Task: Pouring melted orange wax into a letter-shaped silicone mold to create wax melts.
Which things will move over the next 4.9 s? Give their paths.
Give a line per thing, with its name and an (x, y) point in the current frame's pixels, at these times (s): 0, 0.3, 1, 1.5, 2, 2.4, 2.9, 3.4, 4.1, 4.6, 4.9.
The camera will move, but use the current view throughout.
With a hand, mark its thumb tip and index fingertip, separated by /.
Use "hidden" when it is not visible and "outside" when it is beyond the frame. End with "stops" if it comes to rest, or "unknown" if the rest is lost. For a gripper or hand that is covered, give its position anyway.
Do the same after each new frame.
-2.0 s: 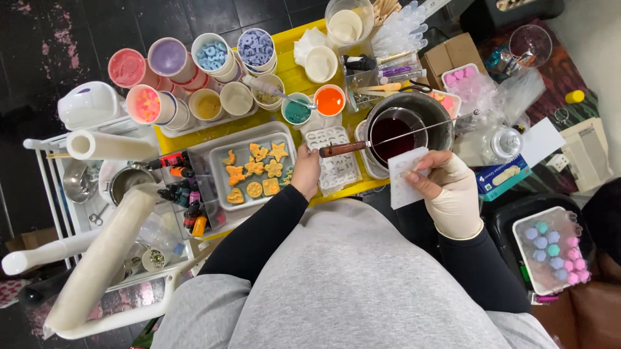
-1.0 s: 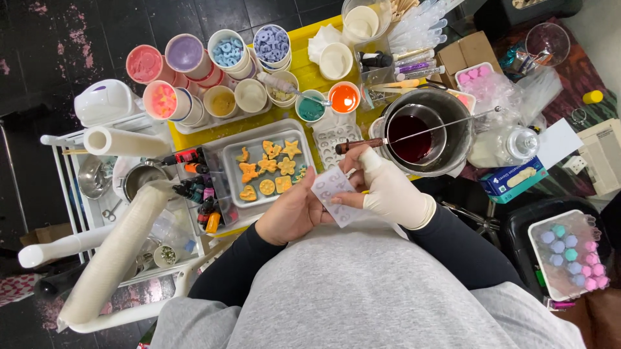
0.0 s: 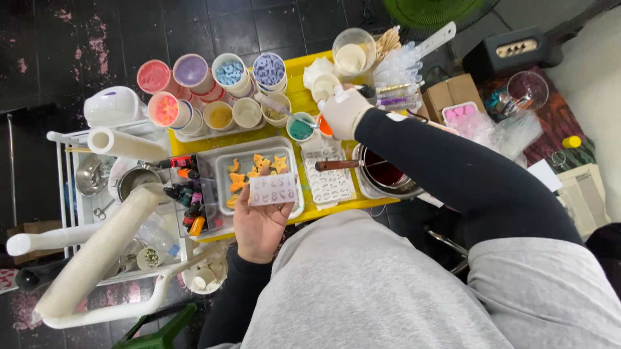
translucent silicone number mold: (272, 190) (263, 194) (265, 191) (268, 187) (271, 187) (267, 182) (273, 157) (308, 172) (310, 178) (329, 180) (333, 181)
paper cup of orange wax: (325, 126) (325, 126) hidden hidden hidden (306, 110) (306, 142) (369, 193) (371, 193) (411, 187) (431, 180)
left hand: (246, 187)/(266, 168) (238, 191)/(258, 173) (239, 189)/(262, 172) (243, 183)/(262, 168) (247, 184)/(266, 169) (249, 180)/(267, 161) (261, 158)/(268, 137) (315, 179)/(312, 148) (318, 187)/(312, 156) (294, 169)/(334, 154) (299, 171)/(331, 151)
right hand: (335, 130)/(327, 109) (336, 137)/(328, 112) (327, 136)/(328, 112) (324, 127)/(326, 110) (326, 126)/(325, 101) (330, 132)/(328, 101) (333, 151)/(328, 111) (343, 203)/(342, 156) (342, 225)/(340, 151) (374, 220)/(378, 154) (390, 216)/(397, 152)

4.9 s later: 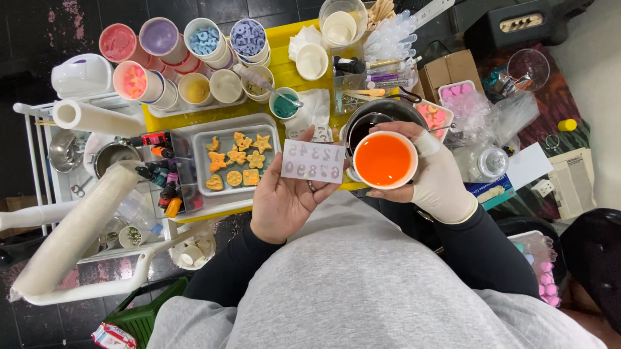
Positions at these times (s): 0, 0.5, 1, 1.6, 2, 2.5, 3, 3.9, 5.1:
translucent silicone number mold: (313, 162) (306, 176) (294, 189) (316, 167) (319, 172) (322, 172) (327, 168) (335, 122) (299, 141)
paper cup of orange wax: (384, 160) (368, 172) (385, 179) (422, 178) (445, 172) (439, 154) (434, 143) (439, 146) (442, 159)
small saucepan with wooden handle: (374, 126) (374, 126) (374, 126) (374, 126) (374, 126) (374, 126) (421, 138) (407, 131) (385, 128)
left hand: (276, 150)/(311, 130) (271, 168)/(306, 152) (266, 171)/(296, 165) (290, 144)/(317, 134) (294, 150)/(319, 138) (292, 155)/(314, 138) (298, 149)/(319, 130) (313, 90)/(343, 86) (277, 124)/(305, 115)
right hand: (370, 199)/(379, 131) (358, 206)/(361, 145) (374, 211)/(379, 152) (402, 209)/(421, 150) (424, 201)/(450, 146) (422, 179)/(445, 130) (419, 168)/(439, 119) (423, 170)/(444, 121) (420, 182)/(448, 136)

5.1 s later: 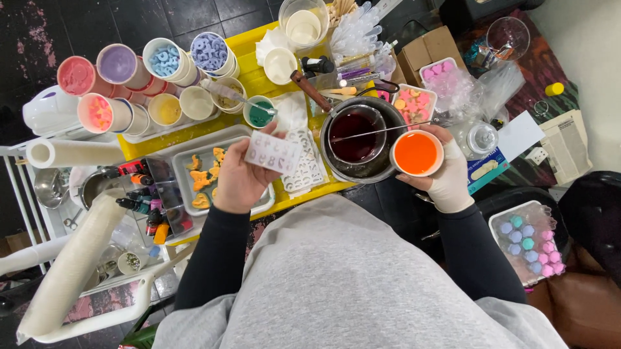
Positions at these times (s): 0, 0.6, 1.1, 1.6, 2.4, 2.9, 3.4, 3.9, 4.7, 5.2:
translucent silicone number mold: (273, 153) (289, 184) (286, 203) (274, 192) (273, 169) (279, 172) (280, 170) (278, 170) (272, 180) (282, 175)
paper cup of orange wax: (417, 153) (375, 174) (355, 164) (348, 177) (335, 185) (327, 188) (329, 189) (326, 187) (338, 180) (344, 180)
left hand: (247, 139)/(275, 125) (250, 174)/(283, 158) (261, 206)/(279, 172) (246, 174)/(281, 169) (314, 218)/(297, 163) (319, 218)/(305, 172) (319, 213)/(306, 174) (318, 210)/(305, 174) (267, 183)/(266, 148) (234, 166)/(279, 153)
right hand: (398, 179)/(421, 129) (362, 206)/(369, 146) (346, 201)/(346, 138) (343, 213)/(338, 154) (333, 223)/(327, 160) (325, 224)/(318, 163) (328, 221)/(320, 167) (324, 216)/(318, 167) (333, 210)/(332, 165) (339, 210)/(332, 164)

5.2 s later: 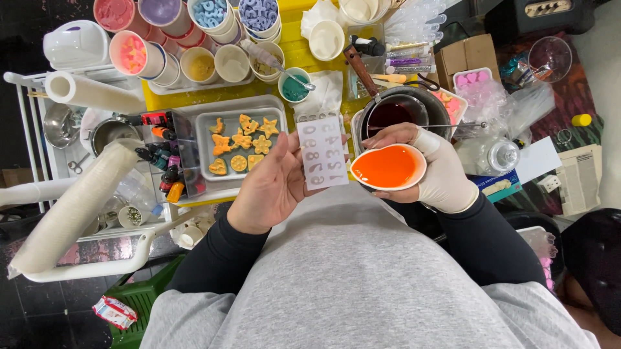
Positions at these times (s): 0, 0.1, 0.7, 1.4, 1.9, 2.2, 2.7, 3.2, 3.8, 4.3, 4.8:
translucent silicone number mold: (322, 152) (326, 154) (331, 151) (334, 150) (335, 150) (336, 152) (324, 153) (321, 152) (326, 155) stops
paper cup of orange wax: (388, 167) (390, 167) (392, 167) (391, 168) (392, 164) (396, 156) (396, 153) (394, 155) (396, 154) (396, 153) (389, 159)
left hand: (279, 134)/(322, 130) (281, 133)/(324, 129) (284, 129)/(330, 125) (289, 128)/(334, 125) (289, 128)/(335, 123) (288, 128)/(335, 126) (282, 129)/(324, 127) stops
right hand: (376, 196)/(379, 148) (378, 197)/(379, 149) (383, 198)/(378, 152) (382, 197)/(376, 153) (384, 195)/(378, 146) (385, 189)/(383, 136) (385, 187)/(385, 133) (383, 190)/(383, 133) (383, 187)/(385, 132) (384, 188)/(385, 133) (378, 190)/(377, 139)

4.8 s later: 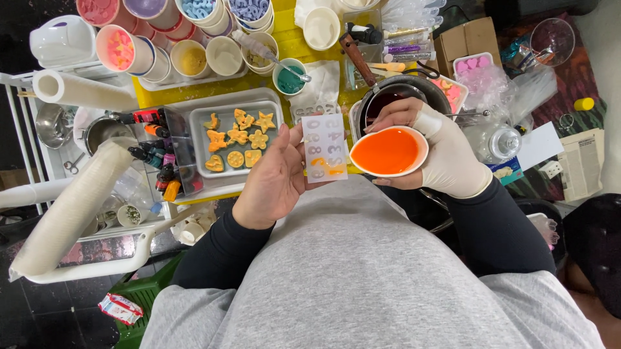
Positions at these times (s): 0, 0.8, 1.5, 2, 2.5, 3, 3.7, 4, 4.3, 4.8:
translucent silicone number mold: (325, 148) (331, 148) (330, 150) (329, 152) (329, 153) (329, 154) (329, 156) (329, 155) (330, 157) (332, 160)
paper cup of orange wax: (389, 152) (384, 155) (393, 149) (394, 151) (393, 152) (394, 153) (390, 146) (391, 142) (391, 141) (389, 136)
left hand: (280, 126)/(322, 119) (288, 125)/(328, 114) (288, 127)/(326, 120) (287, 127)/(327, 123) (287, 127)/(329, 126) (288, 128)/(327, 127) (288, 130)/(327, 128) (287, 130)/(326, 128) (289, 129)/(331, 133) (292, 133)/(332, 133)
right hand: (378, 185)/(376, 132) (377, 185)/(370, 134) (381, 185)/(379, 129) (382, 189)/(380, 132) (381, 188)/(378, 131) (382, 188)/(378, 133) (380, 179)/(376, 124) (380, 176)/(378, 120) (380, 175)/(378, 120) (379, 168)/(379, 115)

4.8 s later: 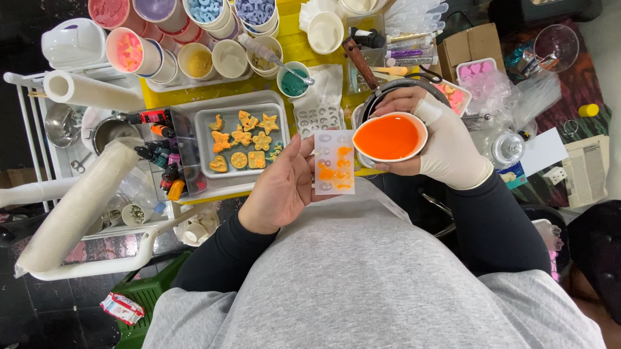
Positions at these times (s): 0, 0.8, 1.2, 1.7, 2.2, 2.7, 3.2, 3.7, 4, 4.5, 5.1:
translucent silicone number mold: (334, 162) (336, 161) (335, 160) (329, 160) (330, 159) (329, 157) (329, 156) (330, 156) (329, 156) (335, 156) (319, 137)
paper cup of orange wax: (390, 138) (389, 135) (404, 135) (398, 141) (396, 140) (397, 140) (396, 142) (393, 146) (392, 146) (389, 141) (396, 161)
left hand: (294, 135)/(334, 135) (297, 135)/(336, 134) (294, 134)/(334, 130) (291, 136)/(328, 128) (289, 134)/(327, 127) (289, 133)/(328, 125) (288, 133)/(327, 124) (290, 135)/(326, 127) (290, 135)/(326, 129) (291, 134)/(331, 130) (258, 124)/(309, 111)
right hand: (380, 170)/(380, 118) (379, 169)/(379, 115) (389, 171)/(395, 112) (383, 173)/(389, 117) (381, 172)/(385, 118) (383, 172)/(388, 117) (381, 174)/(384, 120) (380, 179)/(382, 123) (378, 179)/(381, 124) (375, 176)/(378, 118) (385, 193)/(384, 137)

